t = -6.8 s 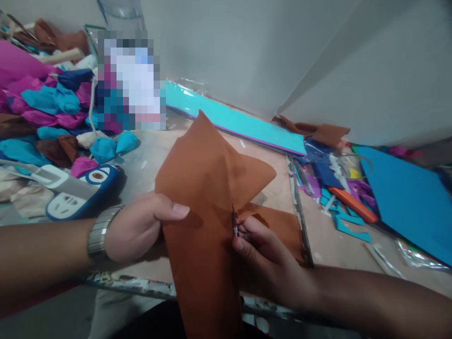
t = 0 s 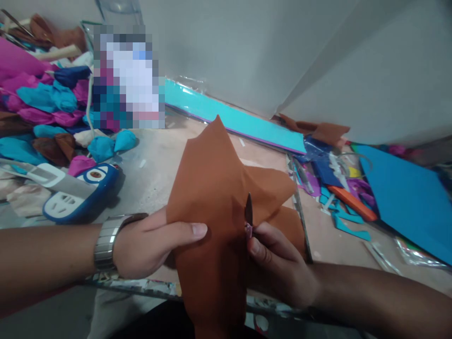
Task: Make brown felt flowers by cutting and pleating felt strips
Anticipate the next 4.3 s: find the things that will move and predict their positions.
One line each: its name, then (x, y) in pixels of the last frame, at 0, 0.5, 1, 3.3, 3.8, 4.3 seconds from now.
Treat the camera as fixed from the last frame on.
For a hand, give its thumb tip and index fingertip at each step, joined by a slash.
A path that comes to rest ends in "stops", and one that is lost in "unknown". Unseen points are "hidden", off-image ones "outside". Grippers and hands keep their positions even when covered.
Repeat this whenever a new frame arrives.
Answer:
large brown felt sheet: (215, 211) (218, 219) (219, 222) (207, 188) (206, 190) (204, 192)
small pink-handled scissors: (249, 224) (249, 222) (249, 223) (235, 235) (232, 227) (226, 224)
right hand: (247, 241)/(247, 253) (247, 241)/(245, 249) (246, 241)/(240, 251) (237, 242)/(220, 250) (229, 240)/(215, 240) (218, 235)/(203, 237)

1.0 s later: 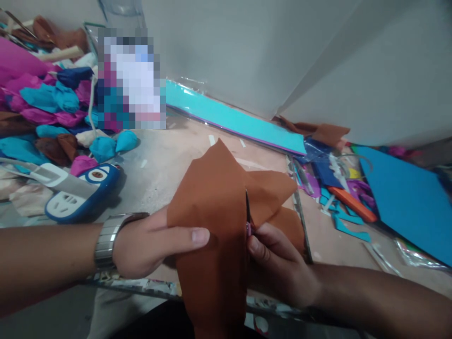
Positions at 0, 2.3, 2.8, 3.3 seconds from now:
large brown felt sheet: (219, 222) (208, 189) (206, 191) (205, 192)
small pink-handled scissors: (249, 223) (235, 236) (232, 227) (226, 225)
left hand: (213, 230)/(231, 219) (192, 202)/(221, 209) unknown
right hand: (246, 241)/(239, 251) (237, 242)/(220, 250) (229, 240)/(215, 240) (218, 235)/(203, 237)

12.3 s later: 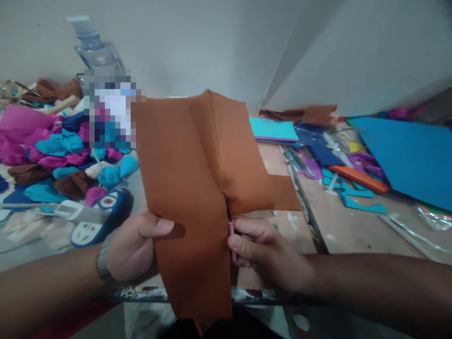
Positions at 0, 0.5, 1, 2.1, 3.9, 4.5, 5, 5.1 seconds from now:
large brown felt sheet: hidden (200, 196) (198, 197) hidden hidden (207, 235) (208, 241) (211, 242)
small pink-handled scissors: (231, 223) (231, 228) (232, 224) (234, 223) (233, 223) (228, 243) stops
right hand: (227, 240)/(224, 252) (228, 246)/(216, 253) (228, 241)/(223, 251) (231, 239)/(229, 252) (229, 241)/(227, 252) (227, 264)/(207, 246) (227, 265)/(216, 261) (228, 266)/(222, 266)

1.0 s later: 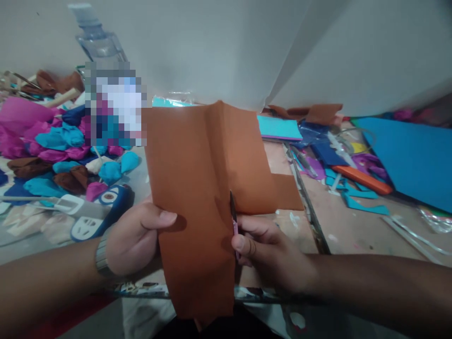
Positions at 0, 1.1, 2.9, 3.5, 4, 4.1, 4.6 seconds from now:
large brown felt sheet: (202, 193) hidden hidden (213, 232) (214, 238) (217, 239) (209, 236)
small pink-handled scissors: (235, 222) (238, 221) (236, 221) (231, 241) (230, 238) (231, 240) (236, 232)
right hand: (231, 239)/(225, 249) (234, 237)/(231, 250) (232, 238)/(229, 250) (230, 262)/(209, 243) (231, 263)/(218, 258) (231, 264)/(225, 264) (230, 254)/(231, 258)

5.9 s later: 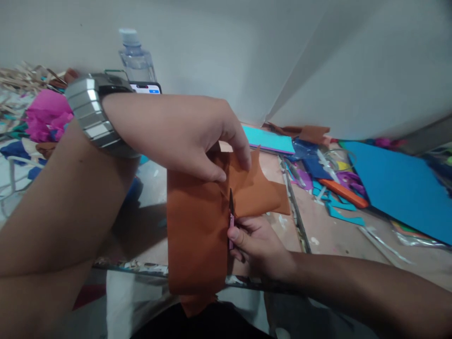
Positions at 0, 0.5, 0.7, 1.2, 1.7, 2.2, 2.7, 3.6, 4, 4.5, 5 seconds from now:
left hand: (227, 175)/(247, 170) (223, 172)/(249, 171) (224, 173)/(250, 172) (225, 169)/(246, 166) (226, 172)/(247, 166) (226, 175)/(247, 172) (235, 179)/(246, 171) (236, 180)/(245, 174) (242, 180)/(244, 170) (239, 179)/(246, 173) (232, 184)/(249, 182)
right hand: (225, 228)/(228, 240) (226, 227)/(228, 240) (226, 227)/(227, 240) (228, 228)/(228, 240) (227, 229)/(225, 241) (227, 229)/(227, 241) (227, 228)/(224, 237) (226, 223)/(224, 229) (226, 222)/(222, 226) (225, 223)/(218, 228) (226, 219)/(217, 223)

